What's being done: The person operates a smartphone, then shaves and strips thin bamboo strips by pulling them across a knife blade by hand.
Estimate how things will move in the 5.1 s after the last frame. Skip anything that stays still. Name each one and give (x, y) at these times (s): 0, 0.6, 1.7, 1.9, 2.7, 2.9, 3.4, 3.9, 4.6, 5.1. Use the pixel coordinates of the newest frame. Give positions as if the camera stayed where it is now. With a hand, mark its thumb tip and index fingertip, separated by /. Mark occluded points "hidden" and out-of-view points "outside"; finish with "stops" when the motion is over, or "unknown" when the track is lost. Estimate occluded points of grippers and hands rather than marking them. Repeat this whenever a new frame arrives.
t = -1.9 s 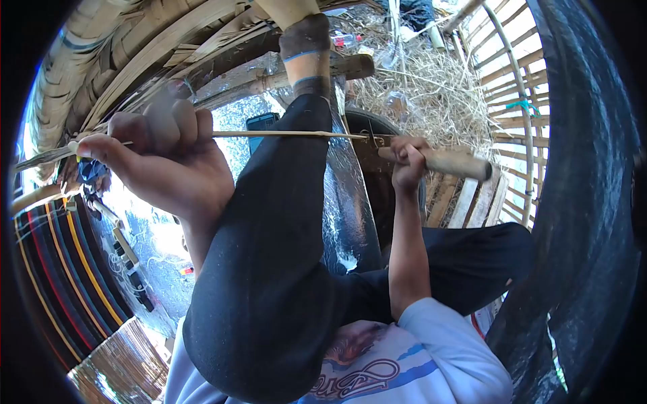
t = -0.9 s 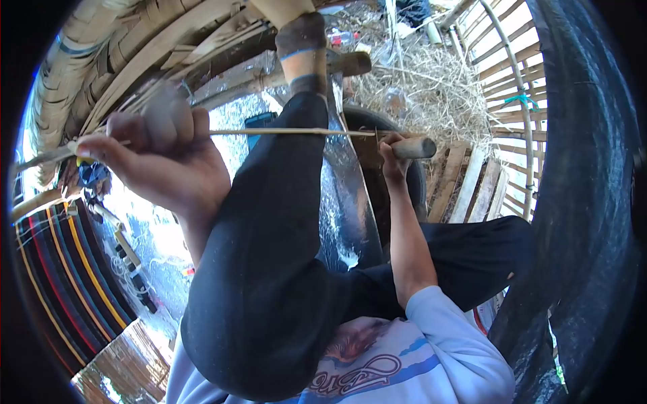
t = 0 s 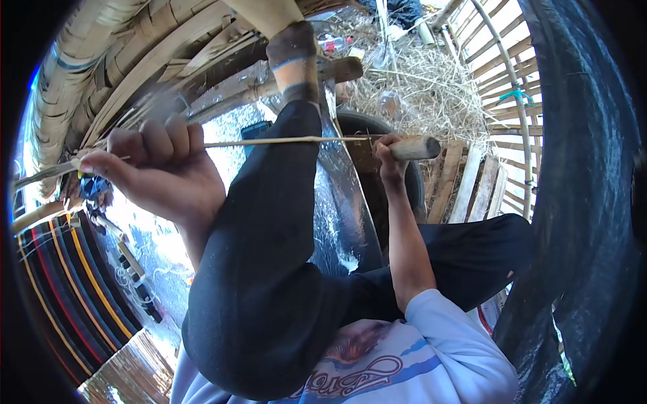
thin bamboo strip: (219, 144) (219, 145) (252, 114) (259, 139) (234, 167) (241, 168) (234, 164) (234, 163) (236, 159) (240, 163)
knife with wooden handle: (388, 150) (386, 151) (416, 189) (418, 190) (395, 168) (388, 166) (388, 159) (385, 158) (388, 154) (382, 158)
left hand: (82, 167)/(143, 168) (81, 167)/(141, 166) (107, 32)/(170, 79) (134, 51)/(178, 113) (90, 183)/(160, 173) (95, 183)/(163, 177) (97, 188)/(160, 184) (98, 192)/(162, 185) (96, 185)/(160, 179) (97, 191)/(164, 184)
right hand: (385, 144)/(383, 148) (387, 141)/(386, 145) (449, 167)/(447, 171) (449, 165)/(446, 170) (405, 153)/(407, 158) (385, 154)/(387, 160) (389, 149)/(390, 155) (386, 150)/(387, 150) (402, 148)/(402, 153) (387, 151)/(386, 156)

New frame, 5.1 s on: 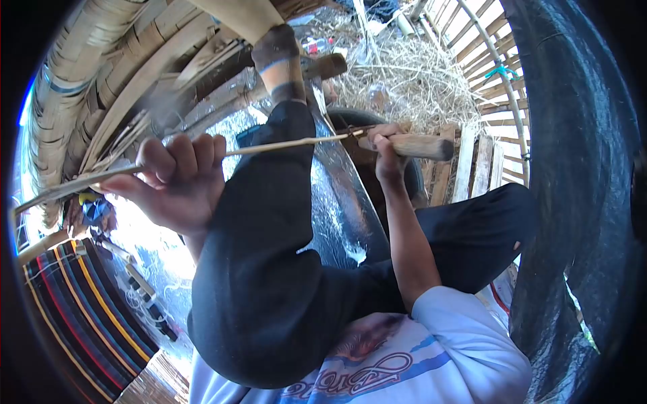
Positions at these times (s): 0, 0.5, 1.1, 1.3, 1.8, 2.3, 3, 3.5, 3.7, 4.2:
thin bamboo strip: (237, 153) (234, 152) (234, 150) (234, 151) (244, 155) (248, 155) (241, 158) (242, 158) (245, 157) (164, 95)
left hand: (102, 189)/(167, 178) (102, 189)/(166, 178) (103, 193)/(164, 180) (101, 192)/(164, 179) (100, 207)/(168, 185) (100, 209)/(171, 184) (103, 215)/(169, 193) (102, 207)/(172, 189) (101, 195)/(174, 185) (102, 89)/(175, 113)
right hand: (378, 135)/(378, 141) (377, 133)/(379, 134) (376, 139)/(378, 139) (376, 139)/(378, 141) (382, 130)/(384, 134) (374, 132)/(376, 136) (375, 134)/(378, 139) (371, 136)/(374, 140) (370, 132)/(373, 136) (395, 138)/(397, 139)

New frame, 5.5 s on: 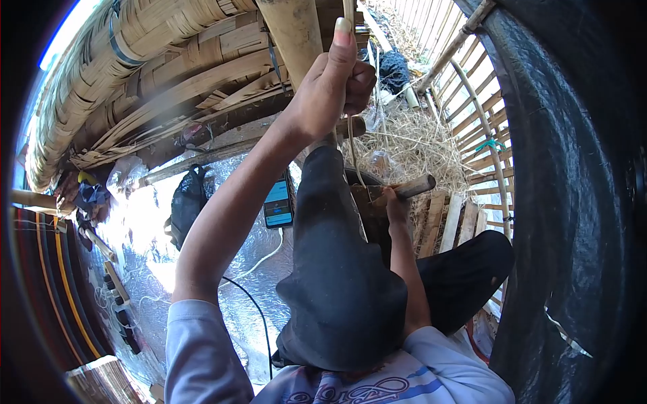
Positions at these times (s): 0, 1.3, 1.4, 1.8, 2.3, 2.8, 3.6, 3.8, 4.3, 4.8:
thin bamboo strip: (350, 111) (357, 123) (359, 122) (330, 119) (306, 131) (312, 121) (315, 112) (322, 116) (345, 124) (355, 126)
knife with wooden handle: (388, 195) (382, 187) (383, 190) (384, 185) (379, 189) (376, 189) (384, 186) (384, 192) (387, 189) (410, 191)
left hand: (335, 26)/(335, 86) (338, 42)/(342, 98) (336, 43)/(343, 98) (282, 44)/(303, 91) (263, 59)/(282, 103) (297, 46)/(289, 93) (297, 47)/(284, 81) (298, 49)/(286, 85) (313, 59)/(302, 99) (321, 60)/(315, 101)
right hand: (387, 189)/(386, 189) (380, 176)/(389, 178) (378, 180)/(388, 181) (390, 173)/(397, 175) (393, 177)/(401, 178) (376, 181)/(387, 184) (400, 181)/(404, 185) (384, 184)/(387, 187) (382, 178)/(385, 183) (428, 174)/(429, 181)

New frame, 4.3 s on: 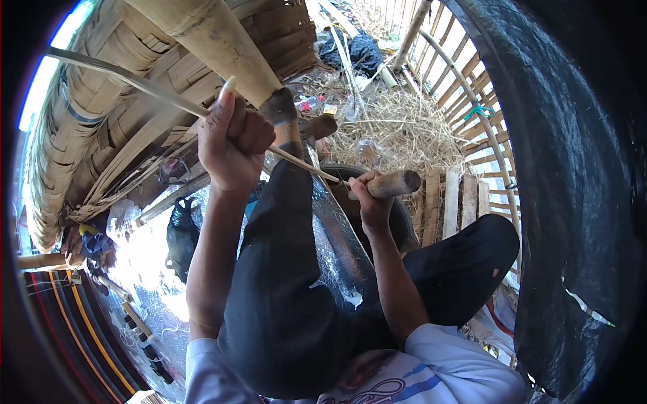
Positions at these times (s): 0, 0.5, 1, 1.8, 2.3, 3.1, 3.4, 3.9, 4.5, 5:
thin bamboo strip: (273, 149) (284, 148) (279, 144) (282, 155) (275, 148) (272, 155) (273, 154) (275, 157) (293, 159) (303, 168)
knife with wooden handle: (362, 191) (381, 194) (361, 199) (357, 206) (350, 202) (362, 205) (363, 202) (364, 196) (364, 196) (374, 198)
left hand: (217, 92)/(223, 136) (224, 91)/(234, 135) (229, 82)/(237, 126) (224, 91)/(235, 138) (219, 85)/(231, 129) (211, 91)/(227, 141) (208, 91)/(225, 141) (207, 97)/(224, 147) (226, 105)/(238, 151) (225, 118)/(244, 165)
right hand: (355, 180)/(359, 185) (398, 170)/(401, 178) (386, 185)/(391, 194) (379, 205)/(390, 217) (373, 196)/(380, 206) (373, 193)/(379, 201) (363, 186)/(369, 196) (381, 180)/(387, 192) (367, 187)/(376, 199) (386, 187)/(393, 198)

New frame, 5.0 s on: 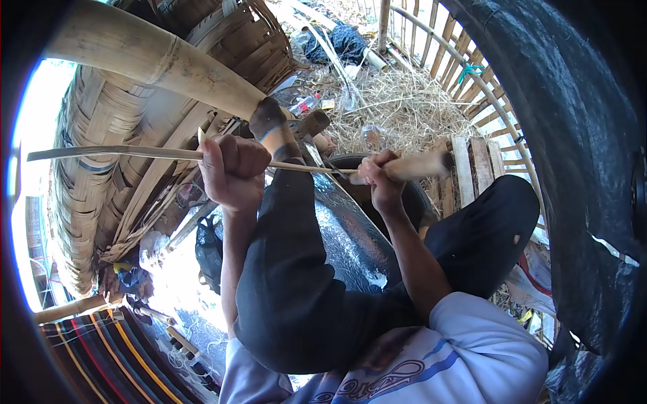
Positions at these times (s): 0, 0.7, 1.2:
thin bamboo strip: (273, 164) (284, 167) (284, 172)
left hand: (198, 141)/(226, 172) (205, 147)/(234, 177) (209, 151)/(235, 182)
right hand: (370, 164)/(380, 173) (369, 164)/(380, 172) (358, 160)/(367, 167)

